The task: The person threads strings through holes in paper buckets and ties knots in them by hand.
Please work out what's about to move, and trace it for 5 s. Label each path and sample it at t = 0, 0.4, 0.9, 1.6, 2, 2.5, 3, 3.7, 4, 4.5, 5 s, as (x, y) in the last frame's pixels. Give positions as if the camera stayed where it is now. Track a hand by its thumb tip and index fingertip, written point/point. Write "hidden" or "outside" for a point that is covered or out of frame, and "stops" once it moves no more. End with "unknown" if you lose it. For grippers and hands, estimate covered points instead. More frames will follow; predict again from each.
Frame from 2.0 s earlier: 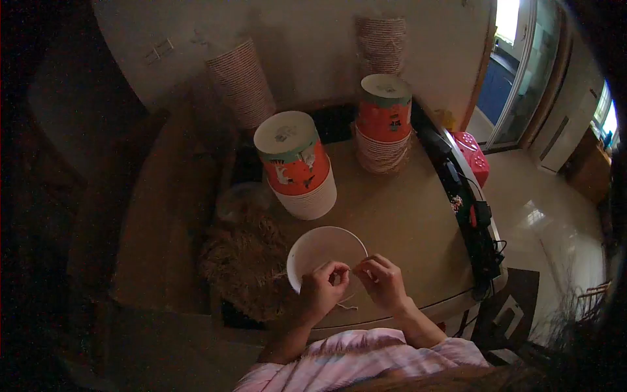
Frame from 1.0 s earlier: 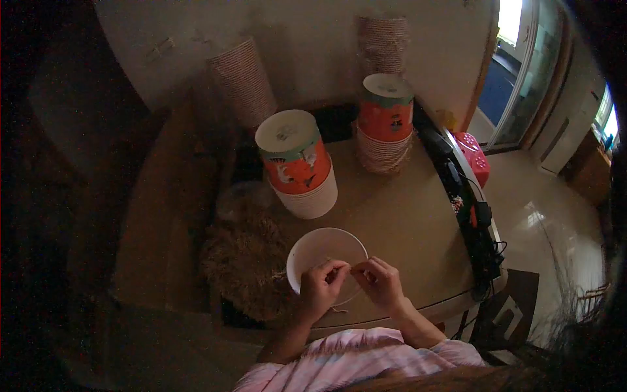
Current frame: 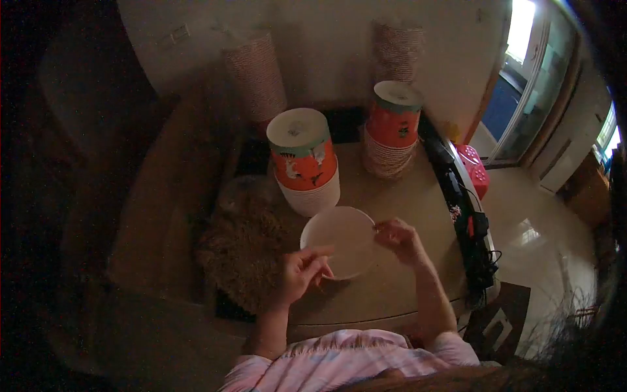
orange paper bucket: (339, 243) (344, 229) (343, 232) (345, 230) (344, 230) (351, 228) (340, 223) (347, 231) (347, 231) (335, 243) (332, 242)
piece of twine: (343, 246) (345, 226) (334, 223) (335, 234) (344, 248) (339, 260) (344, 258) (362, 251) (363, 252) (364, 259) (360, 257)
left hand: (324, 258)/(334, 258) (322, 248)/(336, 236) (302, 251)/(325, 230) (312, 251)/(335, 227) (315, 251)/(318, 247) (341, 248)/(338, 244) (341, 251)/(340, 245) (363, 256)/(364, 244) (365, 257)/(366, 243) (361, 257)/(363, 250) (360, 256)/(361, 251)
right hand: (378, 239)/(378, 234) (380, 202)/(377, 194) (371, 255)/(367, 243) (361, 250)/(342, 252) (364, 266)/(358, 256) (363, 280)/(359, 279) (375, 251)/(373, 250) (374, 257)/(375, 255) stops

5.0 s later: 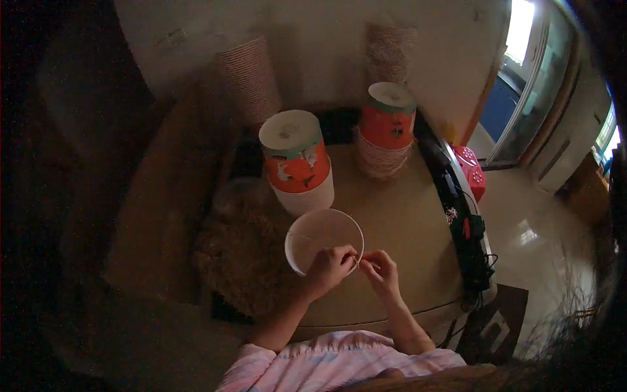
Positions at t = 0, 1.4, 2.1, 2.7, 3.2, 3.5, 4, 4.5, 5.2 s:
orange paper bucket: (324, 245) (322, 247) (324, 246) (327, 250) (326, 251) (325, 261) (325, 261) (318, 260) (317, 258)
piece of twine: (353, 260) (355, 257) (320, 243) (354, 263) (352, 266) (352, 266) (356, 261) (349, 263) (349, 265)
left hand: (352, 259)/(354, 254) (358, 259)/(353, 260) (294, 235)/(291, 229) (352, 276)/(351, 269) (347, 278)/(350, 275) (344, 282)/(343, 277) (353, 271)/(352, 268) (345, 262)/(348, 267) (343, 265)/(344, 261)
right hand: (363, 261)/(365, 257) (365, 258)/(361, 253) (360, 253)/(357, 248) (362, 262)/(362, 262) (361, 262)/(360, 262) (362, 261)/(360, 261) (361, 263)/(360, 261) (356, 266)/(357, 266) (352, 268)/(355, 265)

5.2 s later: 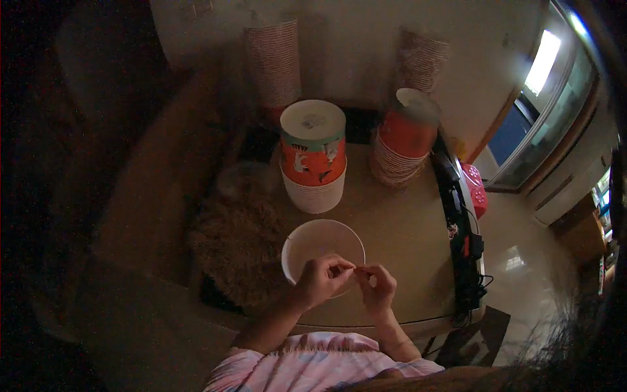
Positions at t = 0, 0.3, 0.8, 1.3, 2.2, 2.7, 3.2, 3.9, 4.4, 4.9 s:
orange paper bucket: (323, 258) (321, 257) (317, 257) (319, 268) (319, 268) (321, 268) (332, 277) (341, 280) (426, 107) (403, 120)
left hand: (350, 269)/(351, 265) (349, 269)/(351, 263) (339, 266)/(340, 264) (341, 269)/(343, 267) (345, 266)/(343, 264) (353, 270)/(356, 271) (359, 265)/(362, 268) (330, 251)/(329, 249) (307, 232)/(305, 224) (338, 256)/(337, 251)
right hand: (357, 273)/(360, 270) (358, 270)/(361, 268) (351, 275)/(356, 270) (354, 272)/(353, 269) (356, 275)/(359, 273) (366, 271)/(369, 266) (380, 271)/(383, 259) (361, 255)/(352, 246) (470, 130)/(477, 105) (439, 144)/(435, 112)

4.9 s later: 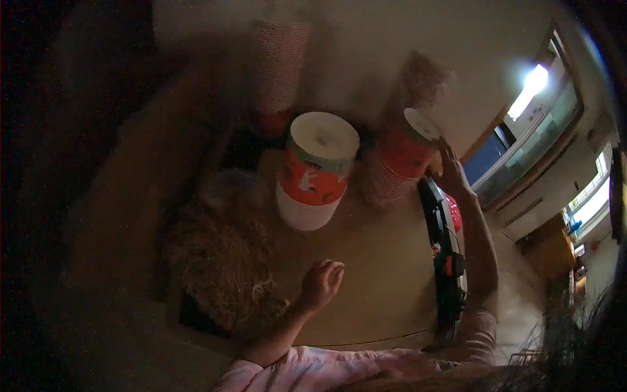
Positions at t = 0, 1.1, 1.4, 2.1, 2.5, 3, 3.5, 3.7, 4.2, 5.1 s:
orange paper bucket: (409, 144) (419, 129) stops
orange paper bucket: (318, 159) (318, 159) (333, 148) (348, 123) (351, 120) (344, 132) (358, 113) (418, 48) (378, 229) (373, 228)
left hand: (340, 271)/(340, 266) (351, 269)/(349, 268) (358, 263)/(356, 258) (372, 254)/(369, 254) (352, 220)/(347, 213) (333, 171)/(336, 185) (330, 168)/(337, 182) (333, 171)/(326, 169) (354, 234)/(358, 229) (279, 235)/(275, 232)
right hand: (438, 169)/(439, 140) (372, 170)/(362, 150) (361, 162)/(354, 143) (379, 123)/(376, 117) (386, 116)/(380, 109) (373, 129)/(372, 128) (411, 93)/(407, 88) (469, 68)/(465, 63) (391, 255)/(389, 244) (386, 260)/(386, 251)

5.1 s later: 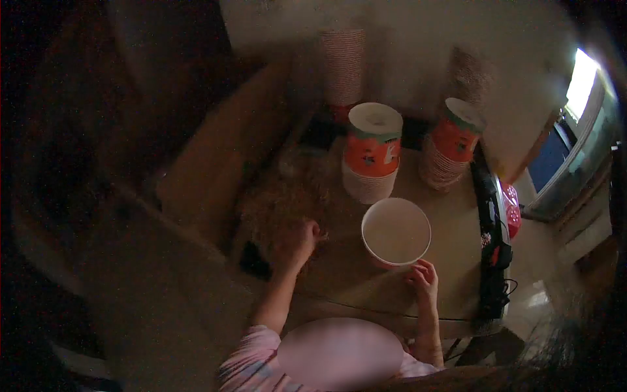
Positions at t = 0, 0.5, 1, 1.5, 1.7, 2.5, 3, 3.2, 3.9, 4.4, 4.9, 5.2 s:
orange paper bucket: (396, 233) (396, 233) (396, 233) (396, 233) (396, 233) (396, 233) (396, 233) (395, 228) (406, 216) (388, 220) (402, 218) (403, 216)
piece of twine: (319, 236) (236, 198) (358, 279) (396, 292) (404, 310) (380, 260) (431, 285) (418, 280) (416, 282) stops
left hand: (313, 232)/(310, 230) (205, 196)/(203, 195) (359, 288)/(360, 280) (339, 284)/(342, 280) (329, 275)/(331, 271) (290, 239)/(292, 239) (308, 226)/(309, 204) (355, 248)/(374, 233) (387, 219)/(388, 214) (352, 222)/(354, 213) (383, 224)/(393, 206) (393, 216)/(396, 206)
right hand: (416, 269)/(419, 260) (431, 272)/(431, 267) (363, 295)/(362, 276) (434, 285)/(432, 286) (466, 286)/(465, 287) (445, 245)/(444, 248) (467, 265)/(466, 267) (445, 248)/(444, 249) (434, 250)/(437, 251) stops

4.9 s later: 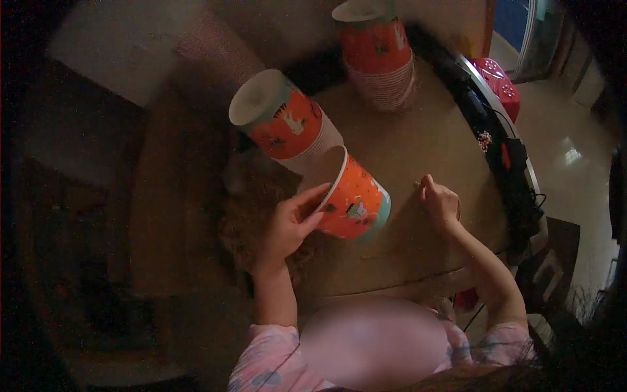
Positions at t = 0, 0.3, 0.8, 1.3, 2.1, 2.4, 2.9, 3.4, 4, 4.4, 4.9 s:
orange paper bucket: (346, 195) (350, 187) (353, 186) (401, 169) (408, 163) (409, 163) (387, 182) (364, 199) (363, 199) (369, 202) (369, 203)
piece of twine: (421, 238) (421, 237) (427, 237) (450, 232) (445, 251) (445, 249) (443, 242) (433, 249) (436, 246) (438, 251) (431, 255)
left hand: (324, 215)/(328, 186) (335, 196)/(335, 180) (341, 192)/(334, 184) (422, 203)/(419, 191) (435, 191)/(434, 188) (435, 191)/(437, 184) (410, 211)/(412, 202) (386, 226)/(390, 212) (386, 225)/(390, 212) (384, 225)/(387, 206) (390, 282)/(393, 276)
right hand: (423, 189)/(426, 184) (425, 187)/(428, 185) (425, 190)/(428, 184) (430, 201)/(430, 197) (436, 211)/(441, 206) (434, 207)/(437, 204) (420, 207)/(422, 203) (401, 224)/(404, 220) (396, 220)/(399, 217) (400, 228)/(401, 224) (400, 275)/(398, 276)

